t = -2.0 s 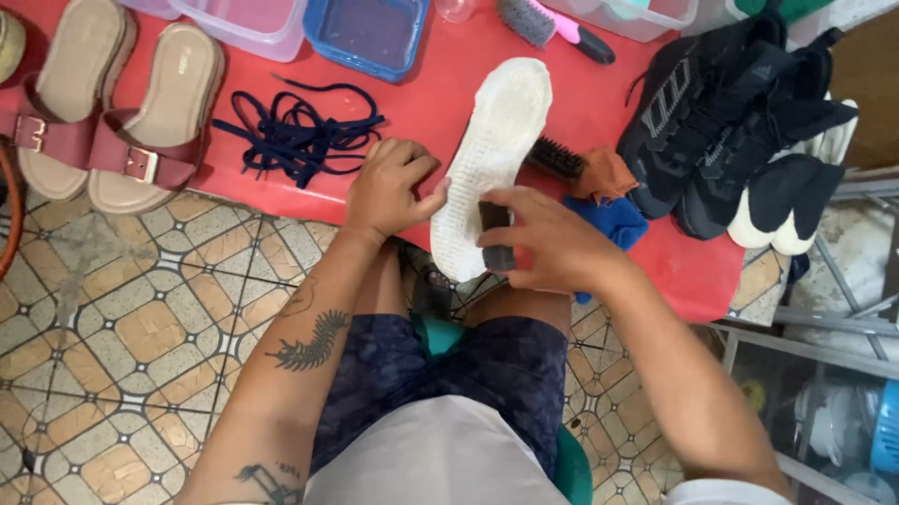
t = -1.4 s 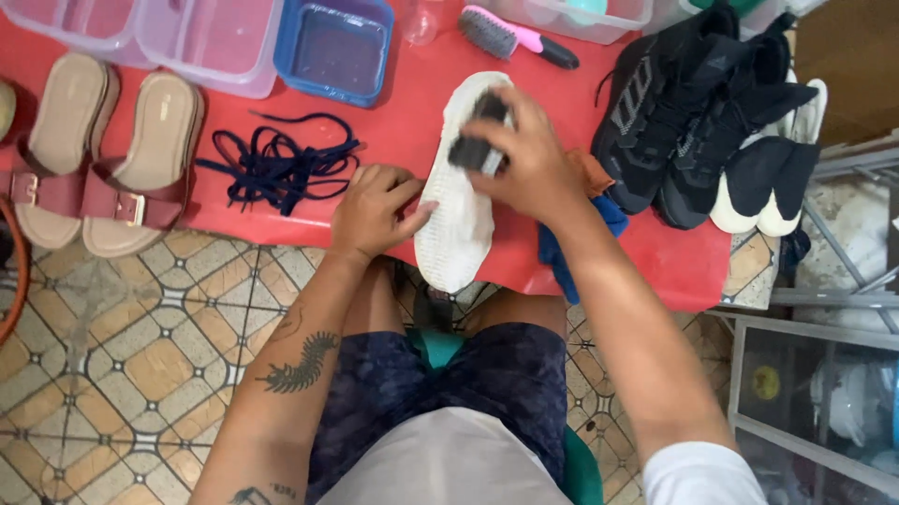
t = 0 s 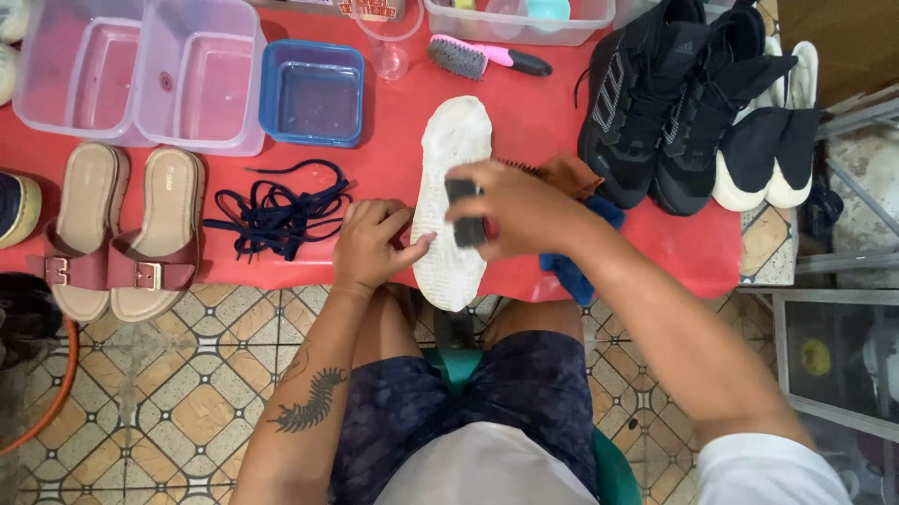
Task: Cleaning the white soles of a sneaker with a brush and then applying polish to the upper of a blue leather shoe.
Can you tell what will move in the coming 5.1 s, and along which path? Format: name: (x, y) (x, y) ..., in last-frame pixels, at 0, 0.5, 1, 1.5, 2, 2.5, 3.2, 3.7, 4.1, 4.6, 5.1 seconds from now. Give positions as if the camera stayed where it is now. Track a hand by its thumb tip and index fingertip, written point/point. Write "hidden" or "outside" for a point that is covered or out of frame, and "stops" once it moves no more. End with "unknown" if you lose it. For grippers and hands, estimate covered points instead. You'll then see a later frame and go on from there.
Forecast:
small black scrub brush: (465, 210) (464, 174) (434, 161) (422, 179) (472, 151) (527, 220) (519, 245) stops
orange cloth: (572, 175) (572, 175) (572, 175) (572, 175) (572, 175) (572, 175) (572, 175) (572, 175) (563, 176) (503, 98) (503, 116)
right hand: (482, 251)/(451, 225) (471, 217)/(450, 185) (438, 205)/(418, 170) (436, 225)/(405, 189) (468, 197)/(454, 150) (539, 231)/(542, 197) (542, 274)/(549, 254) (560, 262)/(567, 267) (560, 194)/(577, 169) (520, 109)/(536, 92) (489, 126)/(538, 87)

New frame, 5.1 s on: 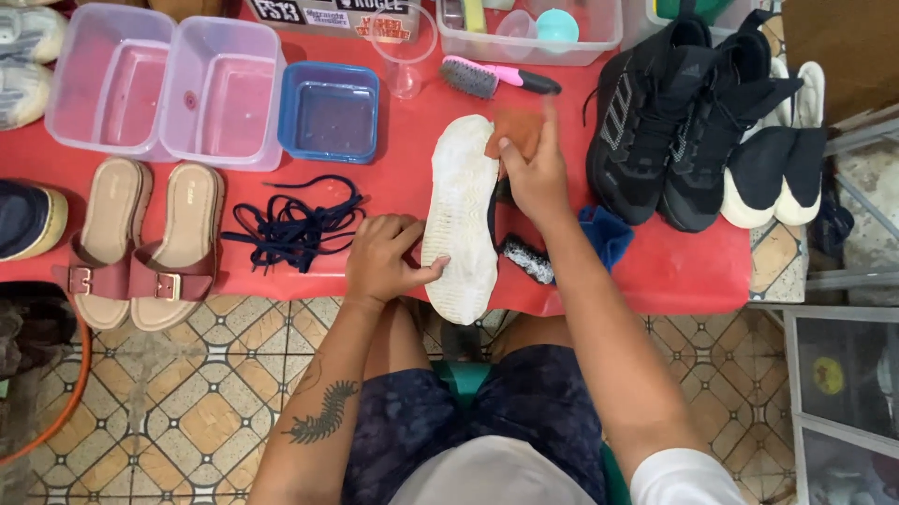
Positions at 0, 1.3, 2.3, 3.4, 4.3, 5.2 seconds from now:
orange cloth: (514, 133) (437, 139) (489, 122) (489, 185) (480, 222) (473, 273)
right hand: (501, 143)/(549, 105) (431, 143)/(427, 129) (500, 114)/(496, 90) (488, 177)/(491, 153) (479, 224)/(465, 212) (467, 303)/(454, 279)

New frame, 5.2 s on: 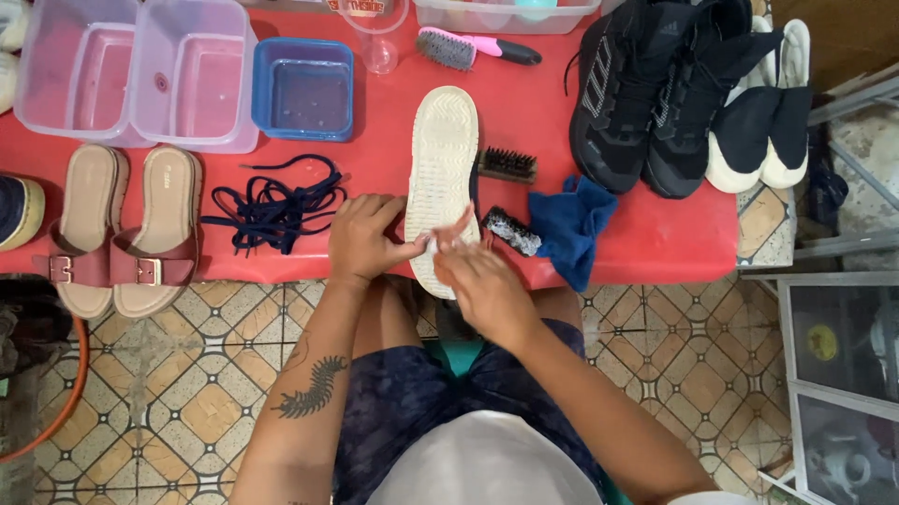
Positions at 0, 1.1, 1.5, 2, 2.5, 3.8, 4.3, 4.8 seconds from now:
navy sneaker with white sole: (442, 189) (443, 191) (442, 188) (444, 190) (444, 188) (440, 171) (443, 197) (447, 205)
orange cloth: (455, 247) (467, 271) (434, 236) (455, 292) (447, 287) (424, 192) (475, 233) (500, 287)
left hand: (427, 234)/(406, 202) (428, 233)/(406, 203) (411, 223)/(406, 203) (412, 218)/(406, 203) (412, 218)/(406, 202) (407, 227)/(399, 189) (410, 233)/(407, 201) (483, 327)/(487, 298)
right hand: (450, 277)/(436, 253) (473, 305)/(469, 284) (430, 253)/(423, 237) (455, 321)/(442, 313) (457, 314)/(442, 296) (412, 222)/(411, 220) (489, 222)/(488, 200) (519, 255)/(501, 250)

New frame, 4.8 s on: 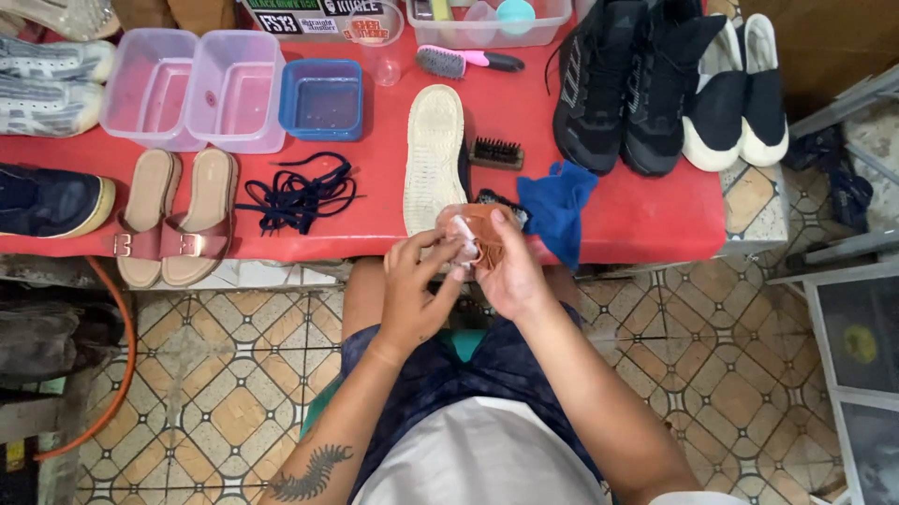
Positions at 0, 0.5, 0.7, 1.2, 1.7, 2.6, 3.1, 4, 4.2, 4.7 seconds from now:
navy sneaker with white sole: (435, 166) (435, 166) (435, 166) (435, 166) (435, 166) (435, 166) (435, 166) (432, 178) (433, 184) (436, 175)
orange cloth: (476, 234) (487, 272) (485, 281) (473, 285) (471, 289) (470, 285) (475, 171) (407, 170) (423, 182) (449, 254)
left hand: (462, 269)/(463, 241) (463, 299)/(463, 276) (454, 284)/(452, 273) (441, 260)/(447, 243) (437, 257)/(447, 250) (461, 264)/(465, 254) (460, 279)/(446, 240) (448, 276)/(398, 231) (448, 277)/(400, 231) (446, 276)/(406, 231)
right hand: (492, 205)/(477, 205) (488, 301)/(499, 232) (489, 312)/(506, 231) (500, 258)/(493, 237) (478, 280)/(486, 253) (500, 260)/(480, 259) (477, 161)/(512, 142) (423, 192)/(394, 189) (432, 186)/(418, 175) (456, 276)/(439, 272)

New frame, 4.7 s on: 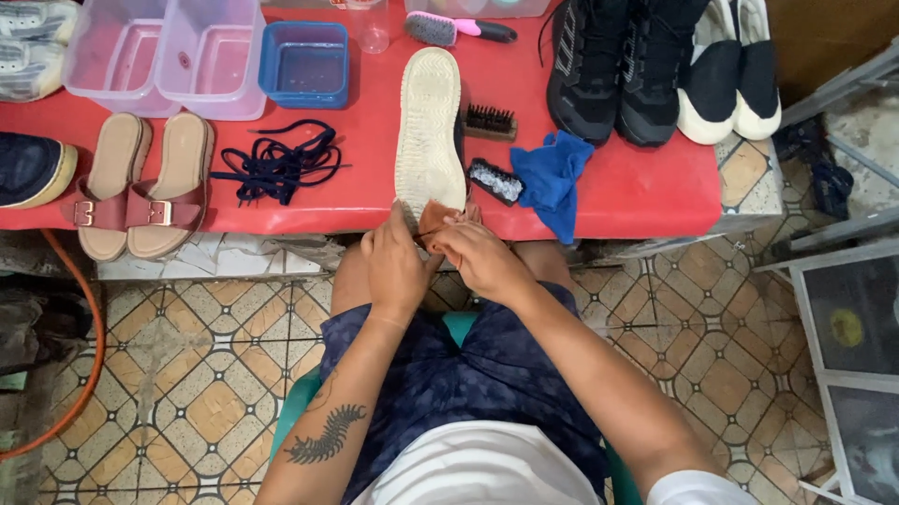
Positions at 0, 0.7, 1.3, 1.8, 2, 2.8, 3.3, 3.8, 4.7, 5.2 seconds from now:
navy sneaker with white sole: (430, 143) (430, 141) (430, 141) (434, 144) (433, 143) (433, 145) (402, 137) (387, 141) (364, 149) (358, 153)
small black scrub brush: (496, 180) (496, 180) (496, 180) (496, 180) (496, 180) (499, 181) (500, 178) (559, 142) (572, 136) (576, 130)
orange cloth: (444, 223) (415, 190) (486, 245) (615, 181) (618, 179) (631, 168) stops
left hand: (439, 253)/(397, 203) (390, 248)/(360, 204) (407, 223)/(389, 193) (436, 191)/(394, 160) (438, 183)/(392, 152) (459, 144)/(403, 129) (422, 134)/(372, 136) (381, 136)/(365, 165) (337, 163)/(344, 163) (347, 173)/(333, 146)
right hand: (451, 247)/(432, 243) (423, 231)/(401, 218) (492, 234)/(484, 210) (634, 180)/(619, 157) (639, 172)/(630, 154) (501, 212)/(522, 182) (497, 205)/(517, 184) (574, 144)/(581, 138) (564, 164)/(574, 136) (560, 176)/(569, 146)

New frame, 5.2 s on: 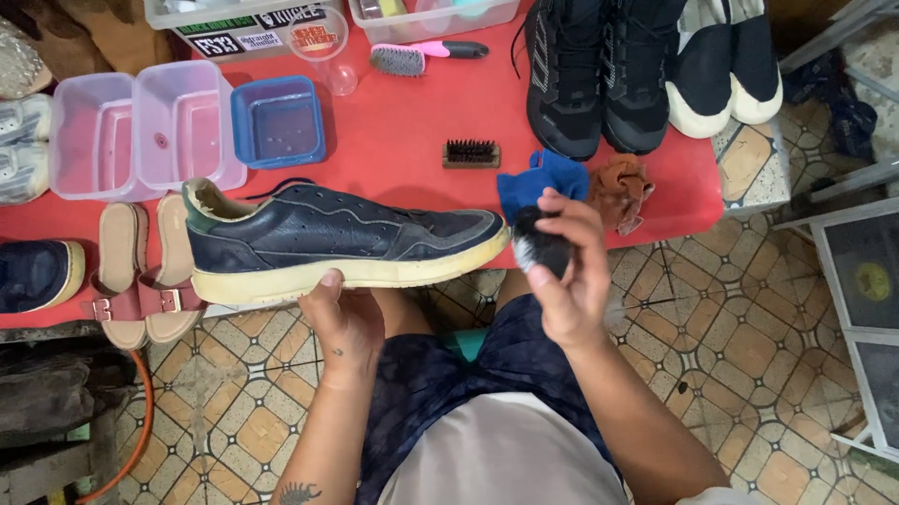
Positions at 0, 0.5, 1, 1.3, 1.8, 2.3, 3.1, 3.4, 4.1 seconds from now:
navy sneaker with white sole: (337, 245) (330, 247) (318, 265) (316, 269) (318, 273) (316, 283) stops
small black scrub brush: (538, 241) (528, 232) (518, 234) (517, 224) (465, 276) (496, 231) (475, 250) (474, 254) (475, 245)
left hand: (329, 270)/(312, 237) (320, 274)/(319, 232) (320, 286)/(311, 246) (328, 295)/(306, 258) (357, 295)/(332, 278) (370, 289)/(347, 279) (383, 291)/(368, 288) (391, 297)/(380, 303) (385, 290)/(374, 305)
right hand: (533, 265)/(540, 227) (513, 244)/(526, 213) (497, 244)/(518, 209) (497, 231)/(518, 199) (445, 298)/(455, 249) (479, 241)/(498, 197) (459, 258)/(472, 226) (458, 259)/(470, 233) (461, 255)/(475, 220)

